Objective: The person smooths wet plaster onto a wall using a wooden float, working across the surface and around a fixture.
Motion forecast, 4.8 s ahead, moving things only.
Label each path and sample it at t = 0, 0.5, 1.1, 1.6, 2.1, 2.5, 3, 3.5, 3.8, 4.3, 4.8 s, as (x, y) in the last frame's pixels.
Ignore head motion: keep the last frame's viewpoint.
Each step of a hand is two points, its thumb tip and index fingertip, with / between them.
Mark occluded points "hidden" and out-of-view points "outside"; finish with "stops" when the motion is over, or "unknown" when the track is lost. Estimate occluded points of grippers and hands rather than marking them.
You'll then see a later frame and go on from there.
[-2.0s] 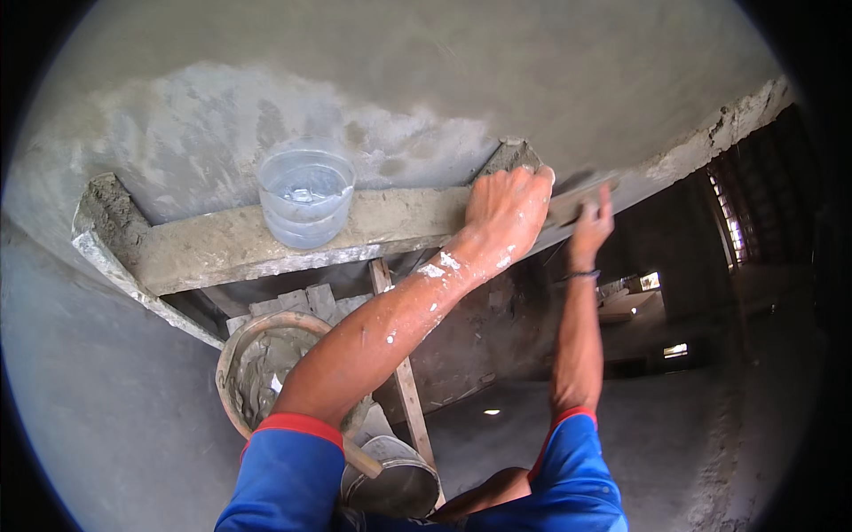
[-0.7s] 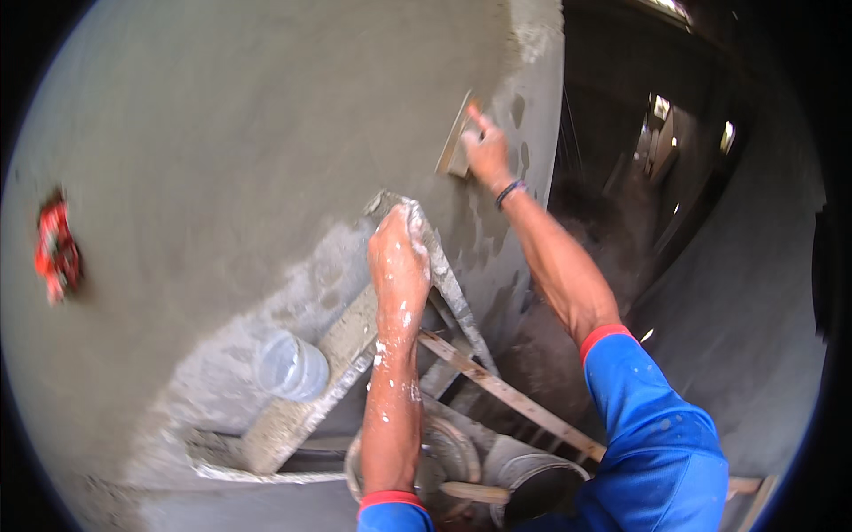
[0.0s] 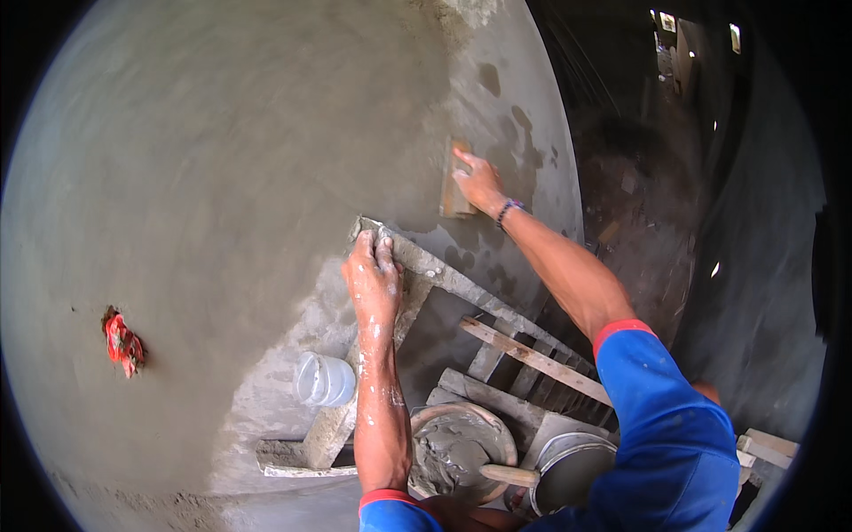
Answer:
wooden plastering float: (457, 178) (457, 170) (477, 163) (389, 135) (269, 48) (395, 153) (395, 155) (166, 170) (340, 154) (245, 267) (340, 247)
left hand: (384, 241)/(384, 249) (383, 240)/(384, 244) (389, 231)/(391, 237) (391, 238)/(390, 239) (402, 230)/(395, 228) (405, 226)/(401, 224) (410, 224)/(407, 217) (413, 225)/(398, 213) (406, 230)/(398, 220) (452, 215)/(428, 209) (476, 203)/(439, 196)
right hand: (458, 170)/(460, 145) (458, 164)/(456, 137) (483, 157)/(483, 134) (397, 139)/(380, 106) (277, 44)/(242, 25) (412, 147)/(374, 128) (418, 157)/(376, 143) (175, 154)/(135, 167) (365, 146)/(312, 145) (259, 259)/(211, 256) (338, 240)/(297, 203)

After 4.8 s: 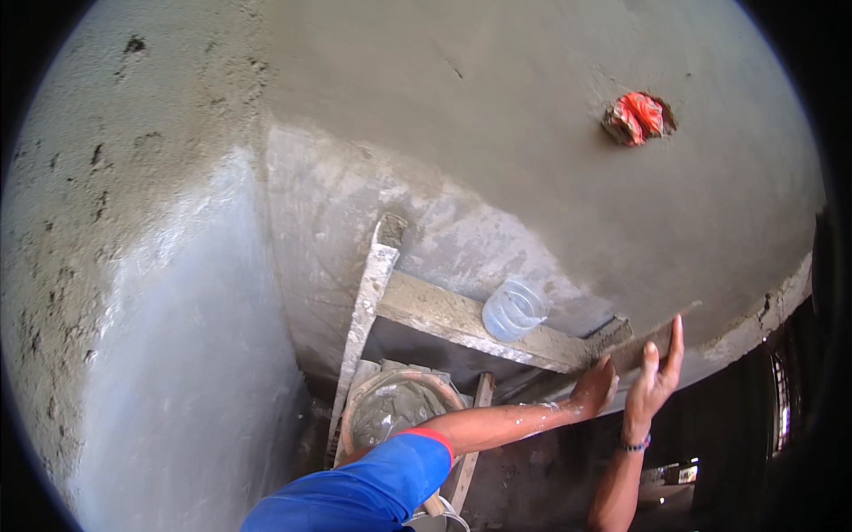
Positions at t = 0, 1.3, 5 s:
wooden plastering float: (646, 344) (699, 402) (496, 498)
left hand: (613, 383)/(613, 354) (542, 414)/(533, 410) unknown
right hand: (654, 348)/(676, 318) (707, 406)/(696, 363) (495, 504)/(508, 484)

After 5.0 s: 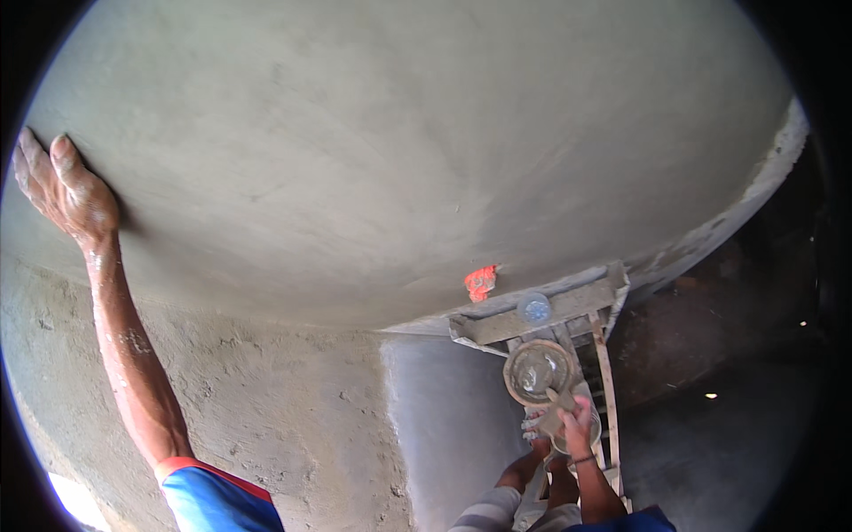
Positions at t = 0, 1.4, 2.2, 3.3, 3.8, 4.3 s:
wooden plastering float: (562, 410) (464, 287) (470, 223) (479, 254) (505, 248) (545, 222)
right hand: (559, 414)/(570, 399) (457, 306)/(494, 261) (445, 250)/(496, 205) (463, 273)/(507, 247) (491, 266)/(531, 242) (528, 249)/(568, 220)

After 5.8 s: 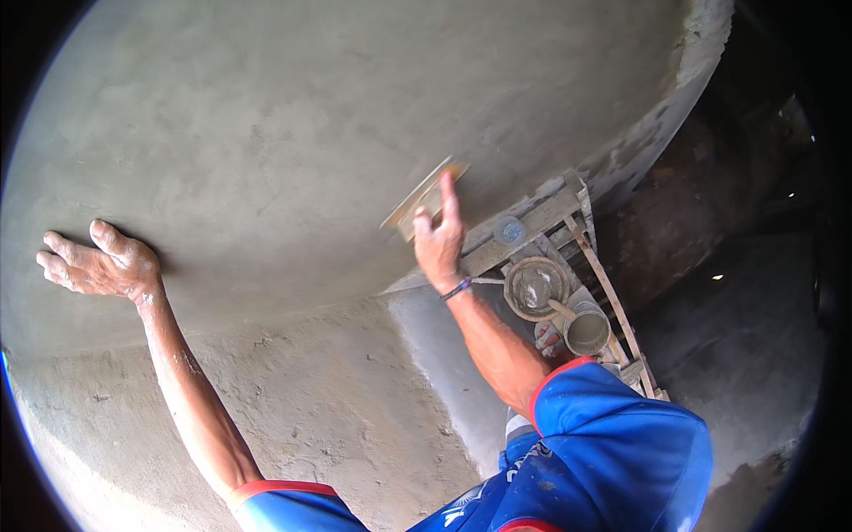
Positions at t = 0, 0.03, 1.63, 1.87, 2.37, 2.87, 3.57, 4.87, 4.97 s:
wooden plastering float: (425, 199) (415, 215) (436, 143) (379, 240) (367, 245) (401, 205) (449, 145) (354, 200) (356, 239)
right hand: (431, 208)/(453, 171) (421, 225)/(440, 186) (430, 170)/(462, 122) (378, 263)/(387, 219) (367, 265)/(374, 228) (397, 221)/(423, 182) (448, 162)/(479, 121) (350, 226)/(364, 172) (359, 258)/(363, 208)

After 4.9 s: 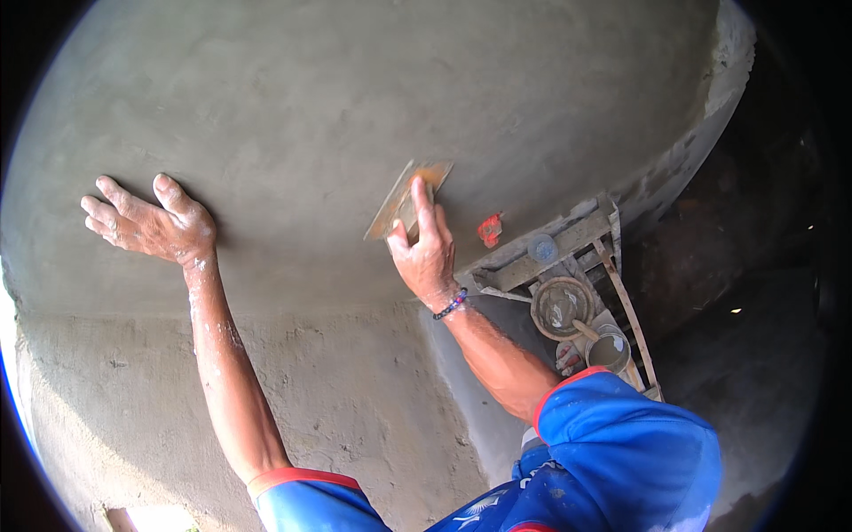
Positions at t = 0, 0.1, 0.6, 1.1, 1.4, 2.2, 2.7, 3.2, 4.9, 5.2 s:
wooden plastering float: (407, 201) (403, 239) (391, 215) (519, 124) (399, 270) (495, 223) (483, 234) (508, 214) (547, 202) (476, 183)
right hand: (400, 226)/(421, 175) (403, 258)/(414, 210) (390, 244)/(395, 194) (522, 129)/(555, 98) (403, 288)/(407, 244) (494, 232)/(517, 198) (490, 240)/(506, 205) (511, 227)/(523, 191) (545, 213)/(551, 176) (471, 198)/(498, 156)

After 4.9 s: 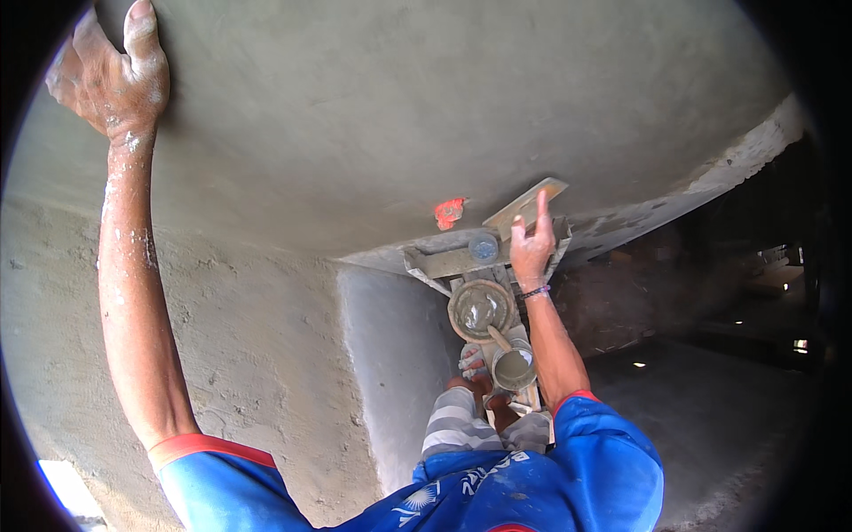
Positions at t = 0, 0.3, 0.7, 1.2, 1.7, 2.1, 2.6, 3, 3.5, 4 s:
wooden plastering float: (524, 209) (474, 162) (486, 172) (431, 202) (389, 220) (384, 188) (469, 182) (311, 261) (517, 185) (455, 216)
right hand: (517, 218)/(539, 186) (462, 175)/(509, 145) (474, 193)/(514, 162) (418, 219)/(457, 184) (378, 237)/(414, 199) (367, 209)/(408, 175) (460, 197)/(498, 178) (310, 272)/(336, 245) (502, 198)/(537, 183) (451, 223)/(489, 206)

